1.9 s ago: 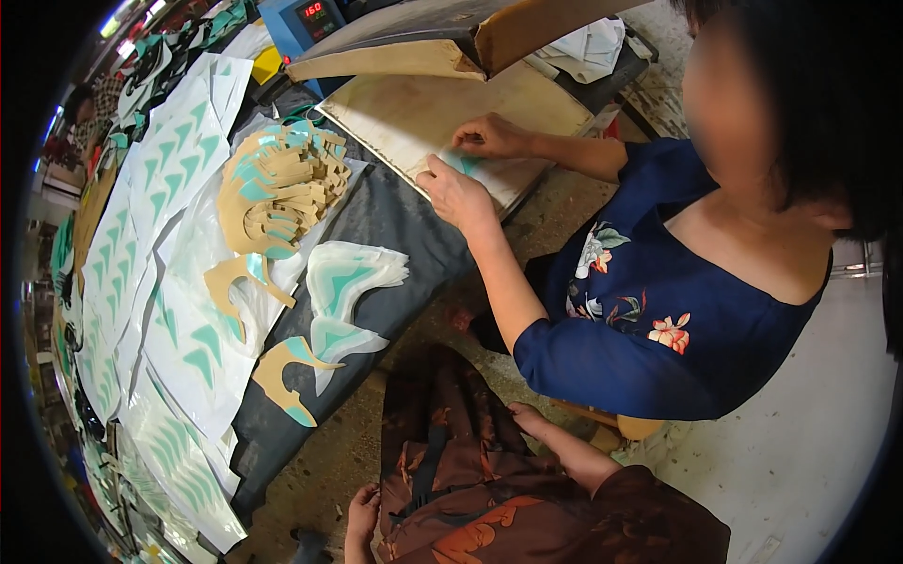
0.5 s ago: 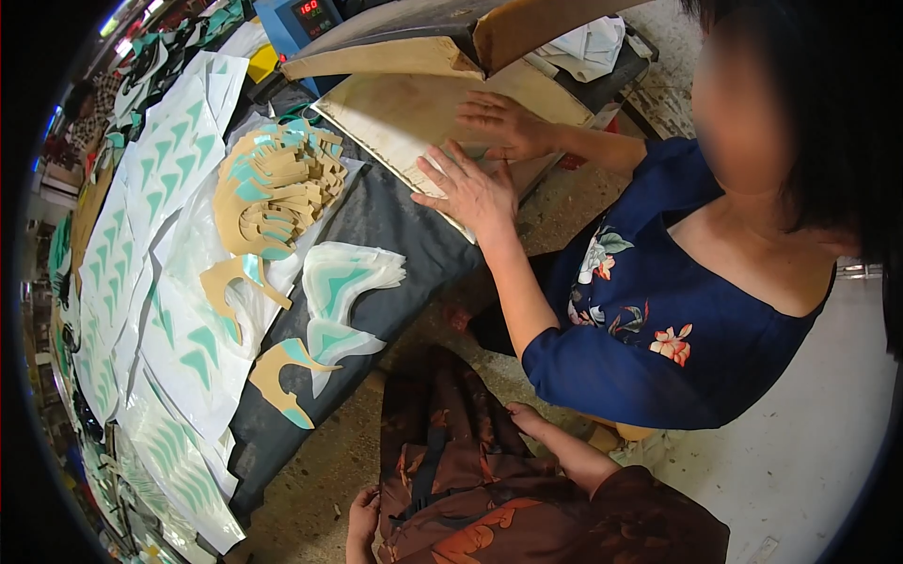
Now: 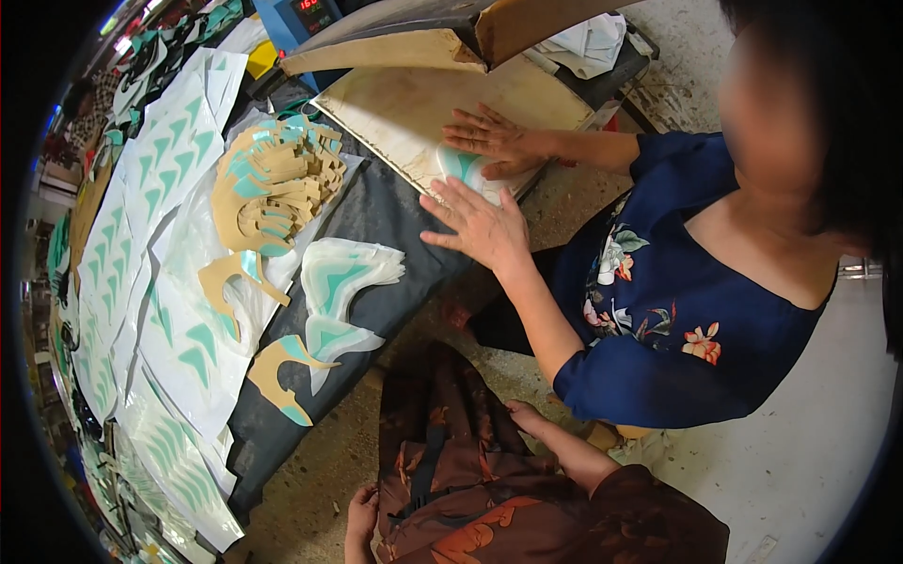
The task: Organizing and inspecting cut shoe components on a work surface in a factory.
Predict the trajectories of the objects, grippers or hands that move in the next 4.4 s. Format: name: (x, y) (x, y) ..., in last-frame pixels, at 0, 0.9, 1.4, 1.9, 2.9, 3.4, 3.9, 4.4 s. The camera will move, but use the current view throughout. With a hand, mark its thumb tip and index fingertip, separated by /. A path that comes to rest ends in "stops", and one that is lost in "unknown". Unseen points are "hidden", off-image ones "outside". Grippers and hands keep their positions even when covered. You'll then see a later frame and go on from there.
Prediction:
right hand: (499, 416)/(499, 414) (507, 409)/(502, 409) (501, 413)/(498, 412) (383, 397)/(376, 347) (393, 442)/(375, 393) (488, 404)/(486, 392) (509, 409)/(507, 402) (512, 407)/(509, 401)

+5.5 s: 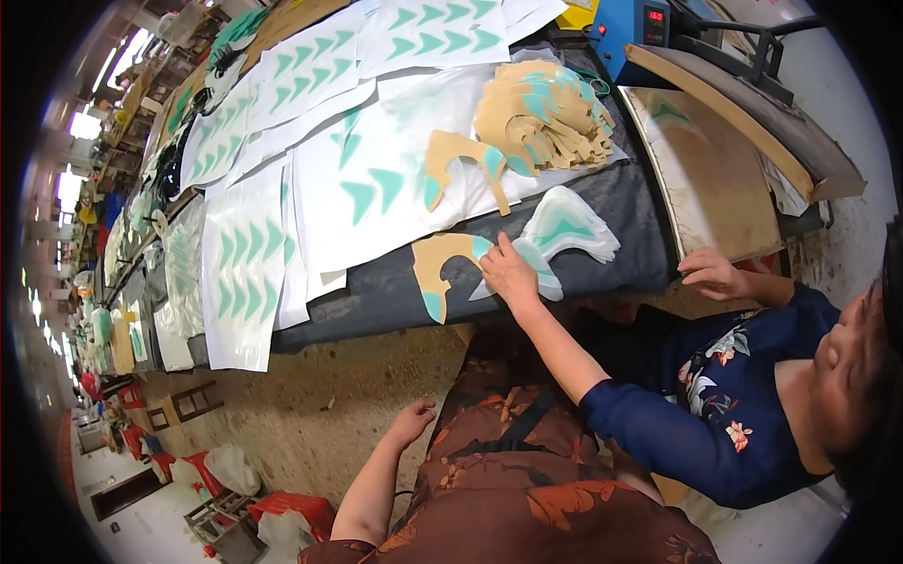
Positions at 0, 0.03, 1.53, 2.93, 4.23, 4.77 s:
white fabric shoe piece with teal chevron: hidden hidden (569, 296) (569, 296) (590, 315) (590, 326)
left hand: (433, 414)/(432, 407) (434, 414)/(433, 406) (431, 416)/(432, 409) (449, 392)/(450, 382) (457, 351)/(456, 350) (461, 380)/(461, 374)
right hand: (521, 267)/(496, 262) (520, 266)/(495, 261) (585, 417)/(581, 409) (546, 317)/(547, 317) (569, 297)/(567, 297) (566, 348)/(562, 340)

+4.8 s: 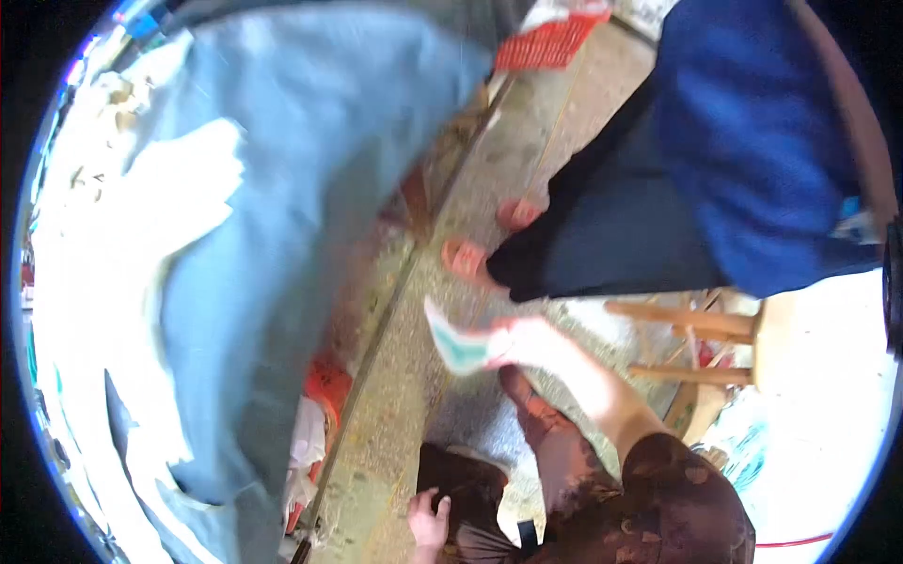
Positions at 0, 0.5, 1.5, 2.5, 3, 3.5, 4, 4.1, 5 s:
white fabric shoe piece with teal chevron: (460, 348) hidden hidden hidden hidden hidden (73, 446) (77, 442) (152, 377)
left hand: (445, 499)/(438, 491) outside unknown
right hand: (508, 343)/(492, 337) outside unknown

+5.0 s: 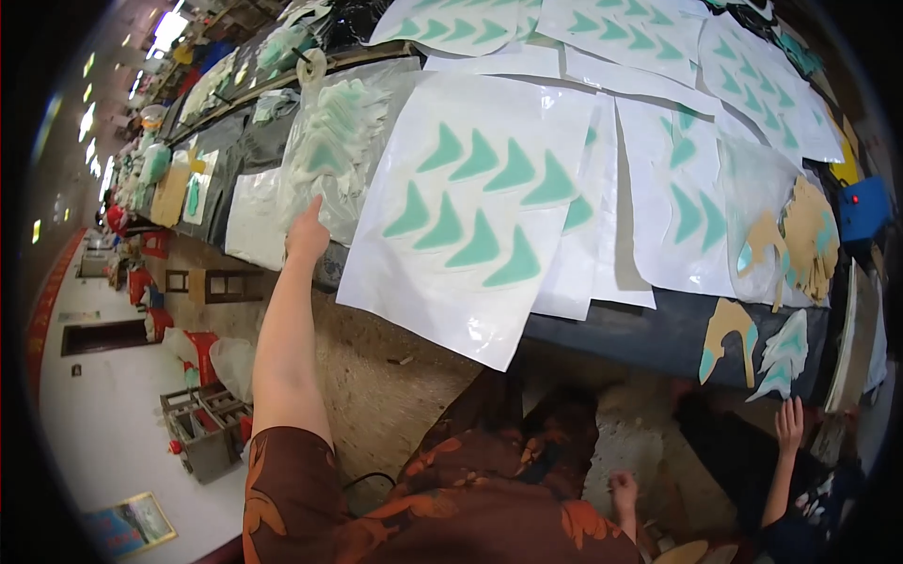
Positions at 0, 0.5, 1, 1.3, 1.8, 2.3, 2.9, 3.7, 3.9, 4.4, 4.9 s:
left hand: (316, 229)/(318, 197) (331, 210)/(336, 182) (319, 199)/(331, 171) (316, 200)/(328, 172) (309, 199)/(322, 177) (324, 222)/(329, 196) (331, 234)/(334, 214) (306, 286)/(307, 267) (303, 326)/(301, 309) (327, 355)/(323, 339) (171, 310)/(152, 300)
right hand: (616, 479)/(615, 475) (571, 491)/(571, 487) (546, 489)/(547, 484) (543, 487)/(544, 483) (543, 484)/(543, 480) (563, 482)/(563, 478) (560, 485)/(561, 480) (558, 393)/(559, 386) (454, 314)/(476, 298) (404, 302)/(424, 297) (382, 192)/(375, 185)

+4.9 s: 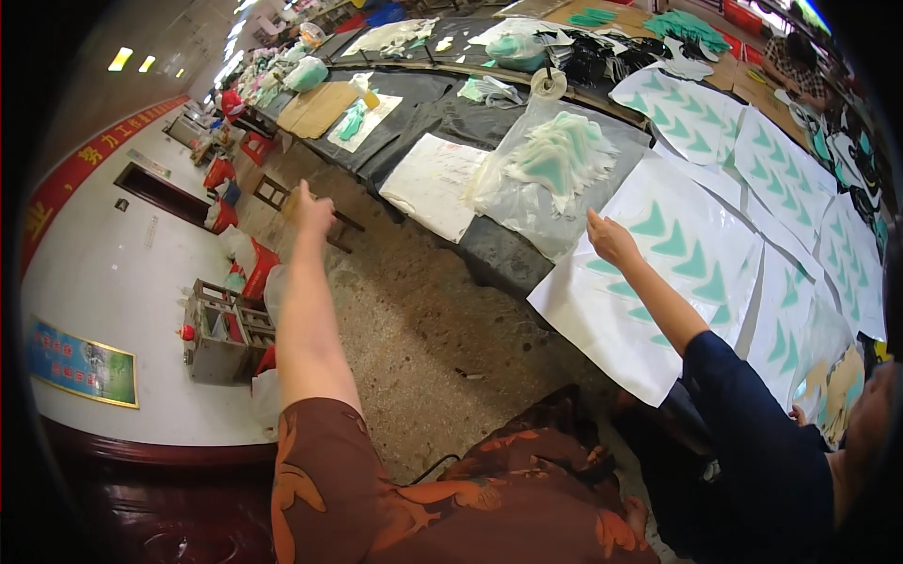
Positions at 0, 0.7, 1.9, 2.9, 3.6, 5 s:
left hand: (325, 208)/(302, 185) (297, 168)/(271, 149) (364, 225)/(352, 207) (493, 327)/(495, 318) (531, 251)/(526, 232) (485, 310)/(485, 298)
right hand: (598, 229)/(593, 220) (621, 502)/(619, 500) (615, 511)/(613, 507) (611, 521)/(612, 515) (608, 527)/(607, 522) (610, 515)/(607, 511)

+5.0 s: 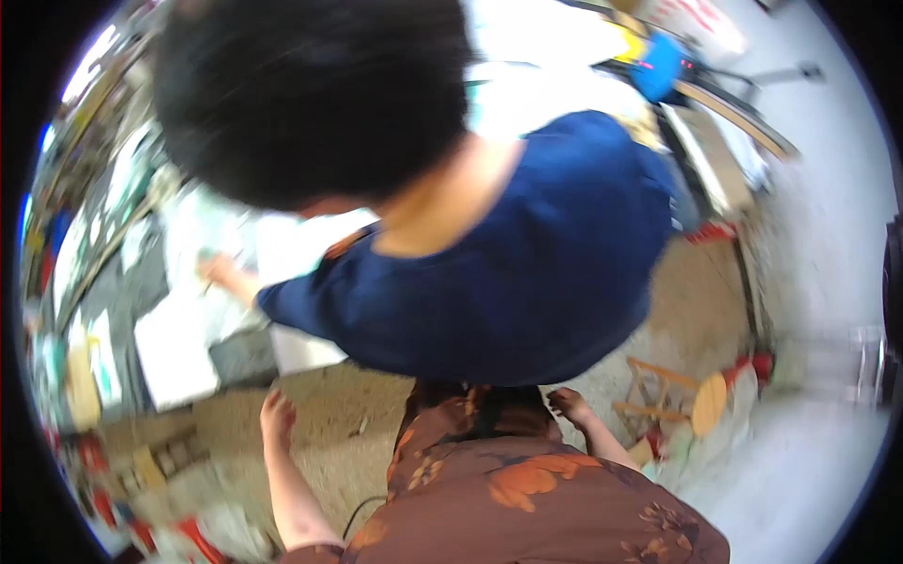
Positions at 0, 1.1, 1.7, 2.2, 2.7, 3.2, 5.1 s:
left hand: (287, 401)/(280, 391) (310, 410)/(306, 401) (320, 413)/(314, 402) (319, 404)/(315, 395) (338, 406)/(333, 394) (377, 416)/(373, 406) (271, 328)/(262, 322)
right hand: (553, 398)/(548, 398) (563, 397)/(559, 395) (562, 402)/(558, 400) (560, 403)/(557, 400) (566, 410)/(562, 408) (579, 433)/(574, 429) (548, 431)/(545, 425)

